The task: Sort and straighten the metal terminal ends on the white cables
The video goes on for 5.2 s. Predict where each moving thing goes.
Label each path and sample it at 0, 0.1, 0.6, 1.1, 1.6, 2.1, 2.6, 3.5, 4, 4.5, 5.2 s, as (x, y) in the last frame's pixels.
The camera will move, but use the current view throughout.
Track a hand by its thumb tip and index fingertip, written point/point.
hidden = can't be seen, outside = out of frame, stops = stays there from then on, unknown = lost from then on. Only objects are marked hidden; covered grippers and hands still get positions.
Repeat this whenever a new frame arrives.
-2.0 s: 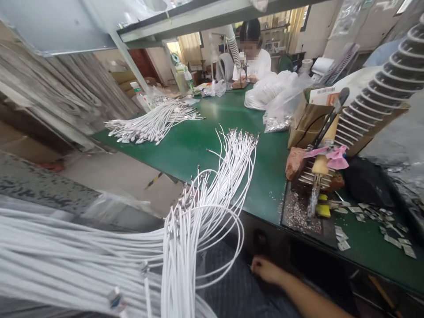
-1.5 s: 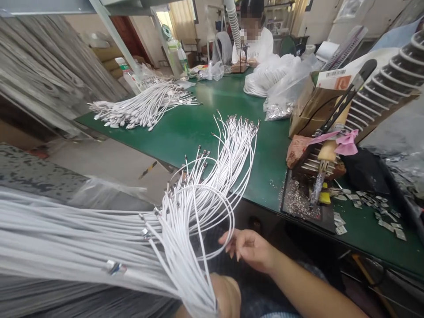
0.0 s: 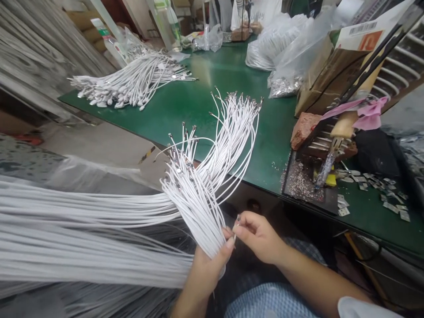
bundle of white cables with metal ends: (202, 221) (202, 220) (206, 213) (204, 214) (202, 215) (202, 210) (214, 241) (215, 230) (216, 229) stops
left hand: (234, 239)/(231, 236) (234, 237)/(232, 232) (234, 237)/(237, 235) (233, 238)/(232, 235) (232, 234)/(231, 230) (232, 232)/(230, 227) (246, 273)/(246, 265) (253, 257)/(252, 243) (256, 254)/(256, 243) (254, 254)/(250, 236) (253, 253)/(252, 246)
right hand: (234, 229)/(241, 236) (239, 229)/(247, 234) (232, 273)/(235, 278) (227, 273)/(228, 276) (258, 270)/(262, 276) (256, 270)/(266, 272) (236, 271)/(229, 237) (248, 249)/(256, 249) (253, 243)/(258, 245) (252, 231)/(253, 236) (249, 233)/(260, 239)

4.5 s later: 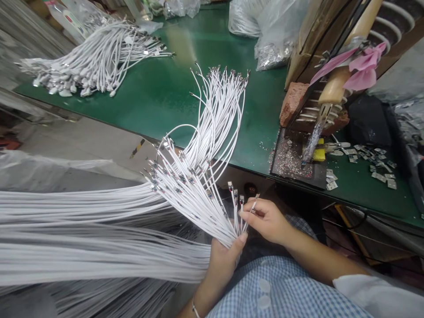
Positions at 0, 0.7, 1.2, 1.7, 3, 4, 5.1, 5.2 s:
bundle of white cables with metal ends: (205, 212) (206, 212) (206, 213) (206, 213) (221, 181) (225, 168) stops
thin solder wire: hidden hidden hidden hidden (294, 216) (296, 206) (294, 203) (294, 203)
left hand: (245, 235)/(241, 218) (244, 233)/(243, 227) (242, 232)/(241, 229) (243, 232)/(241, 232) (262, 197)/(259, 204) (268, 181)/(264, 188) stops
right hand: (240, 214)/(242, 219) (237, 216)/(249, 220) (242, 219)/(250, 226) (246, 217)/(251, 219) (358, 204)/(348, 214) (308, 177)/(311, 178) (307, 178)/(308, 178) (306, 178)/(307, 178)

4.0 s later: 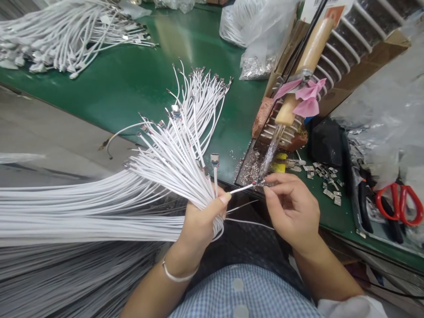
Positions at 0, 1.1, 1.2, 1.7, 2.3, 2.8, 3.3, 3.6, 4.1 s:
bundle of white cables with metal ends: (185, 178) (186, 178) (186, 178) (186, 183) (184, 192) (184, 193) (185, 188) (186, 188) (190, 177)
thin solder wire: (252, 223) (250, 220) (250, 220) (249, 224) (245, 229) (246, 233) (247, 229) (247, 227) (250, 221)
left hand: (229, 196)/(224, 203) (227, 195)/(223, 201) (227, 195)/(223, 202) (226, 203)/(221, 209) (227, 213)/(222, 222) (226, 215)/(220, 223) (225, 210)/(219, 219) (227, 206)/(221, 214) (230, 196)/(225, 202)
right hand: (267, 194)/(268, 195) (266, 195)/(265, 195) (265, 195)/(264, 196) (267, 201)/(265, 204) (259, 215)/(256, 217) (272, 214)/(267, 215) (269, 213)/(272, 217) (265, 213)/(268, 214) (267, 201)/(271, 203)

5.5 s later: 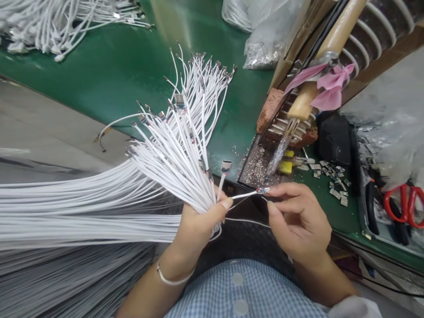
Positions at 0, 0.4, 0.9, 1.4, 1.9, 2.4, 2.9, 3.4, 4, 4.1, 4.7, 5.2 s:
bundle of white cables with metal ends: (187, 181) (189, 183) (184, 198) (181, 213) (182, 214) (184, 212) (183, 212) (180, 213) (177, 215) stops
thin solder wire: (250, 221) (252, 223) (236, 237) (223, 243) (221, 243) hidden hidden hidden hidden hidden hidden hidden
left hand: (230, 200)/(225, 206) (232, 202)/(226, 208) (221, 218)/(219, 217) (213, 237)/(212, 239) (215, 238)/(215, 235) (216, 238)/(215, 236) (215, 235)/(216, 231) (213, 237)/(215, 234) (211, 242)/(208, 238) (211, 243)/(208, 240) (210, 242)/(209, 239) (211, 240)/(211, 243)
right hand: (271, 209)/(272, 212) (271, 207)/(273, 210) (264, 238)/(262, 242) (225, 229)/(228, 232) (222, 227)/(224, 236) (221, 234)/(225, 242) (216, 230)/(219, 225) (221, 215)/(219, 223) (220, 212)/(219, 219) (219, 210)/(219, 215) (213, 214)/(217, 220) (214, 219)/(213, 227)

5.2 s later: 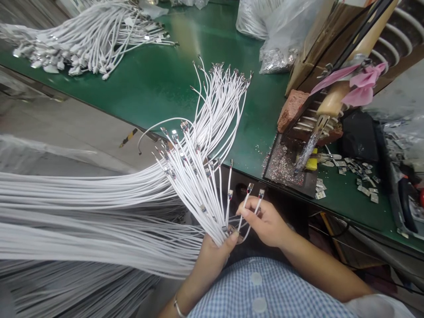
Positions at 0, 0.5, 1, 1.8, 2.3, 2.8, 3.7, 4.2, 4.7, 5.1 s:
bundle of white cables with metal ends: (205, 208) (206, 202) (207, 194) (218, 176) (219, 176) (218, 182) (212, 196) (213, 198) stops
left hand: (237, 232)/(236, 235) (241, 226)/(242, 223) (249, 212)/(248, 217) (260, 192)/(255, 196) (260, 192)/(255, 195) (258, 199)/(252, 202) (251, 224)/(248, 225) (252, 226)/(246, 222) (253, 225)/(249, 225) (251, 225)/(250, 216)
right hand: (241, 210)/(240, 218) (244, 220)/(243, 230) (320, 230)/(304, 218) (301, 189)/(302, 192) (301, 189)/(301, 192) (298, 200)/(297, 201) (250, 217)/(249, 223) (248, 216)/(253, 222) (243, 222)/(244, 218) (246, 218)/(249, 219)

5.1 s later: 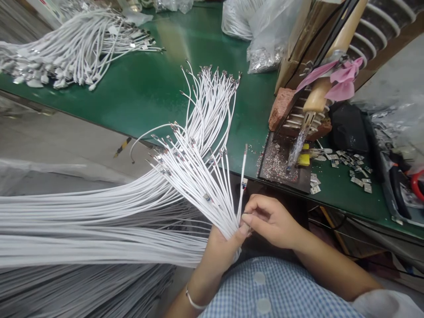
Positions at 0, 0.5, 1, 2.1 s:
left hand: (249, 226)/(248, 217) (244, 219)/(245, 214) (241, 227)/(240, 226) (239, 227)/(236, 224)
right hand: (244, 220)/(247, 221) (248, 211)/(251, 224) (239, 201)/(242, 205) (240, 218)/(247, 225)

